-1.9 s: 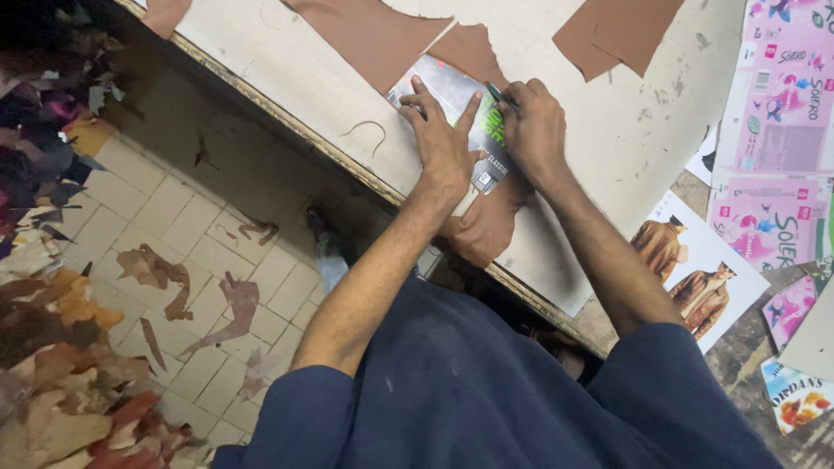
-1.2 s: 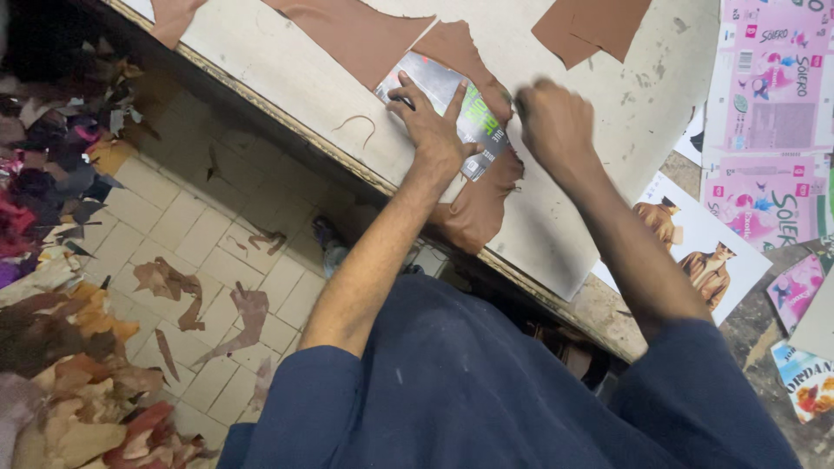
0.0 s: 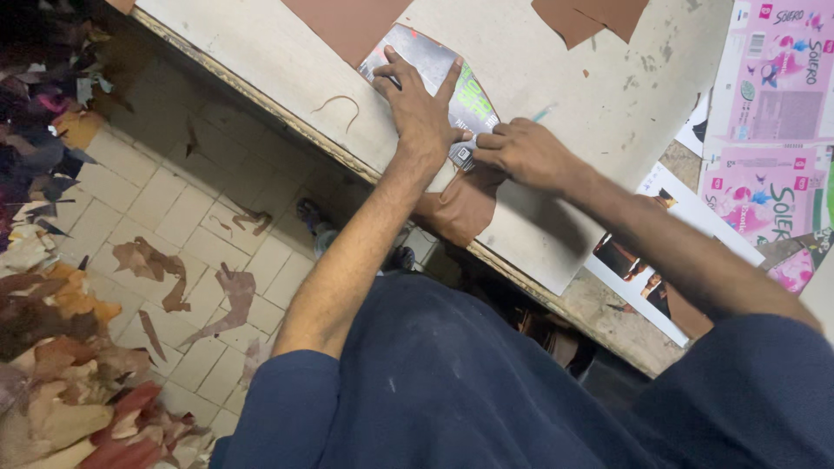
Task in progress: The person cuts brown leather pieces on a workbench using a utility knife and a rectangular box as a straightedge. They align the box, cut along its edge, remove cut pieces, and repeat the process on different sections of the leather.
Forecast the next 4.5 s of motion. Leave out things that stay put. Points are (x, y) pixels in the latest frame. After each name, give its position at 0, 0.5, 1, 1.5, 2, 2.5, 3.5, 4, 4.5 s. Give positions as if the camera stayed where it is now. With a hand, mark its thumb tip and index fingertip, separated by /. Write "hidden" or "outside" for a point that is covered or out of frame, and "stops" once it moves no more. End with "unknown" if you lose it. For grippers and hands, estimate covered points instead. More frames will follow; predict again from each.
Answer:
dark cardboard template with green lettering: (437, 91) (459, 91) (458, 176) outside outside outside outside outside outside
light blue utility knife: (534, 120) (639, 175) (497, 103) (543, 0) outside outside outside outside outside
irregular brown leather piece: (341, 20) (341, 20) (341, 20) (341, 20) outside outside outside stops
jagged brown leather offcut: (463, 206) (507, 200) (592, 178) stops
brown leather panel: hidden hidden (420, 76) (532, 27) (574, 55) stops
left hand: (466, 137)/(458, 59) (455, 111)/(406, 27) (407, 145)/(418, 131) outside outside outside outside outside outside
right hand: (500, 168)/(488, 161) (581, 169)/(584, 169) (473, 108)/(501, 101) (529, 23)/(551, 5) outside outside outside outside outside

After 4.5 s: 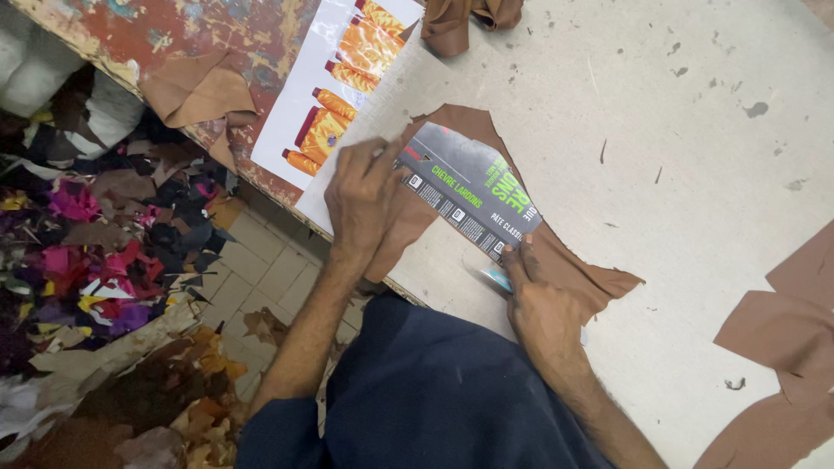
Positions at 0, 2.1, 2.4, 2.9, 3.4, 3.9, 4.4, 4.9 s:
dark cardboard template with green lettering: (467, 186) (453, 186) (445, 198) (446, 194) (437, 195) (437, 193) (440, 204) (433, 208)
light blue utility knife: (493, 279) (518, 290) (487, 244) (675, 189) (491, 160) (549, 249) (379, 151) (453, 104)
left hand: (404, 173)/(400, 136) (413, 205)/(397, 173) (449, 227)/(403, 179) (467, 236)/(411, 165) (467, 233)/(440, 158) (465, 233)/(444, 159) (461, 244)/(436, 188) (454, 249)/(407, 177)
right hand: (520, 286)/(509, 246) (518, 327)/(500, 306) (500, 273)/(477, 268) (570, 234)/(556, 215) (480, 188)/(475, 169) (542, 279)/(531, 247) (379, 169)/(357, 162) (449, 125)/(426, 114)

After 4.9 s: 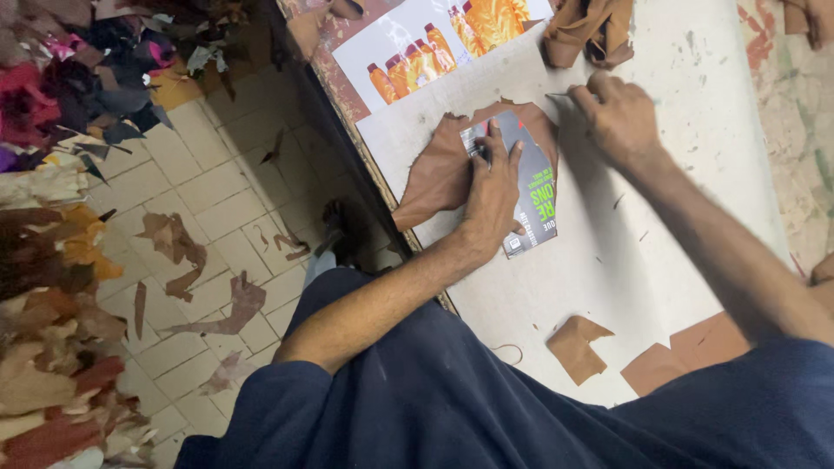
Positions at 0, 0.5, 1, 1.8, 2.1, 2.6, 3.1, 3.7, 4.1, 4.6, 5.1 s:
dark cardboard template with green lettering: (519, 180) (512, 165) (522, 187) outside outside (568, 34) (590, 23) (580, 12) (611, 12) (578, 11) outside
light blue utility knife: (563, 98) (536, 127) (661, 202) (632, 277) stops
brown leather panel: (654, 370) (654, 370) (654, 370) (654, 370) (654, 370) (654, 370) (703, 359) hidden hidden hidden hidden
brown leather panel: hidden hidden hidden (553, 191) (622, 225) (756, 407) (793, 393) hidden hidden hidden hidden
small stack of brown leather panels: (710, 341) (710, 341) (710, 341) (710, 341) (710, 341) (710, 341) (710, 341) (725, 331) (821, 287) outside hidden
left hand: (514, 225)/(513, 140) (514, 219)/(509, 117) (511, 206)/(507, 112) (511, 41)/(472, 11) (528, 49)/(485, 16) (527, 45)/(518, 42) (532, 51)/(516, 32) (531, 67)/(500, 25) (570, 75)/(546, 42) (554, 68)/(535, 37) (591, 50)/(562, 12)
right hand: (580, 113)/(568, 92) (548, 150)/(547, 127) (583, 203)/(588, 195) (584, 181)/(596, 174) (664, 236)/(661, 218) (758, 419)/(807, 433) (786, 406)/(819, 425) (757, 362)/(757, 373) outside outside (629, 242)/(641, 218)

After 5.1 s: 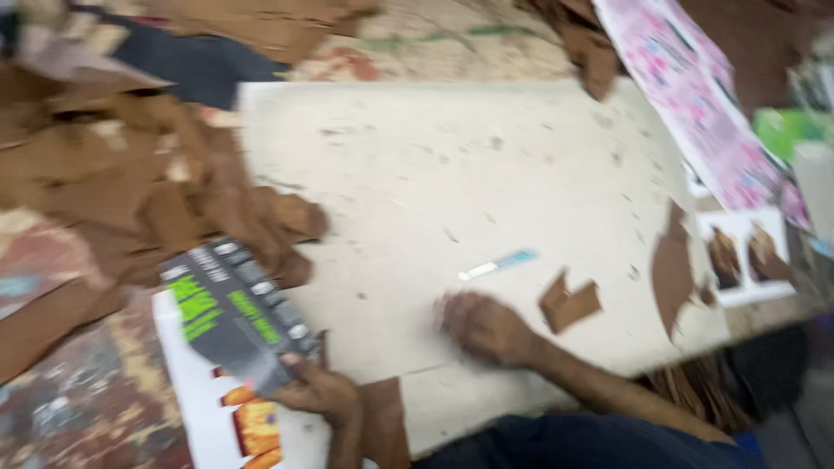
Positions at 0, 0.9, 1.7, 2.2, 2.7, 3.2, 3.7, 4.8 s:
dark cardboard template with green lettering: (237, 313) (647, 269) (624, 140) stops
irregular brown leather piece: (380, 417) (380, 417) (380, 417) (380, 417) (418, 422) hidden hidden hidden
jagged brown leather offcut: (672, 271) (720, 267) (767, 285) (674, 312) (547, 423) hidden hidden hidden
small notched brown leather offcut: (568, 302) (568, 302) (568, 302) (630, 339) hidden hidden hidden hidden
heap of brown leather scraps: (143, 182) (143, 182) (143, 182) (143, 182) (143, 182) (143, 182) (201, 184) (64, 275)
long brown leather strip: (52, 326) (52, 326) (52, 326) (52, 326) (52, 326) outside outside hidden
left hand: (285, 354)/(243, 366) (685, 317)/(669, 302) (671, 241)/(639, 221) (715, 369)/(701, 351) outside outside outside outside
right hand: (465, 324)/(445, 305) (757, 271)/(764, 272) (792, 310)/(789, 299) (684, 356)/(666, 332) (574, 440)/(552, 454) (206, 427)/(151, 439) (130, 307)/(86, 310) (121, 465)/outside

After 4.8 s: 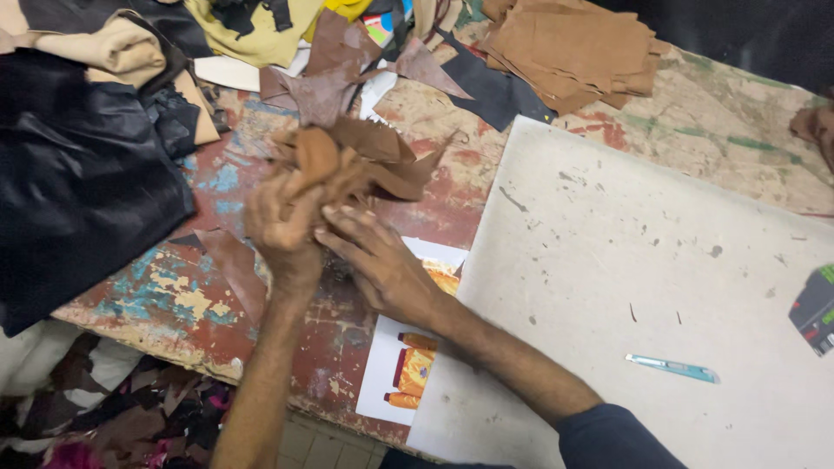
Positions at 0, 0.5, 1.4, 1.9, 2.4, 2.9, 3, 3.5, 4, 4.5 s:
dark cardboard template with green lettering: (816, 310) (816, 310) outside outside outside outside outside outside outside outside
light blue utility knife: (672, 369) (673, 360) outside outside stops
heap of brown leather scraps: (345, 163) (297, 143) hidden hidden hidden hidden hidden hidden hidden hidden
left hand: (316, 203)/(312, 192) (346, 226)/(318, 183) outside outside outside outside outside outside outside outside
right hand: (367, 270)/(340, 242) (676, 396)/(678, 361) outside outside outside outside outside outside outside outside

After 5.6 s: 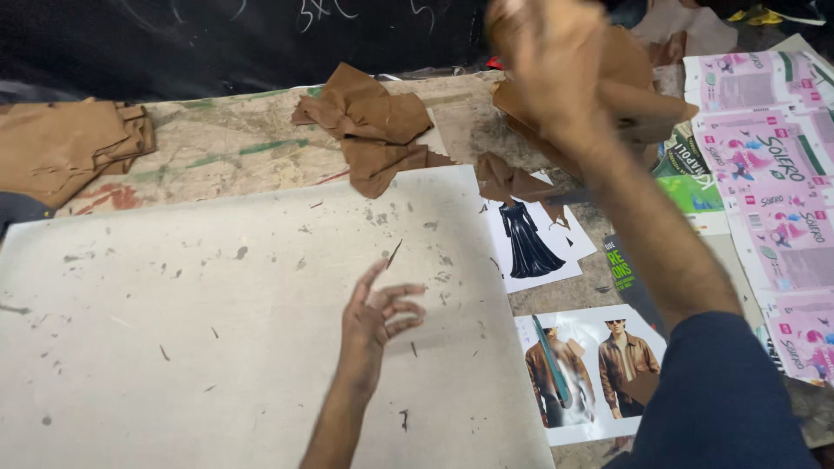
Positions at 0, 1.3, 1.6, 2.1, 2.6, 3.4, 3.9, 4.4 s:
large brown leather hide: hidden outside outside (213, 383) (249, 376) outside outside (110, 326)
left hand: (374, 297)/(382, 263) outside outside (71, 411)/(37, 380) (66, 464)/(61, 464) outside unknown

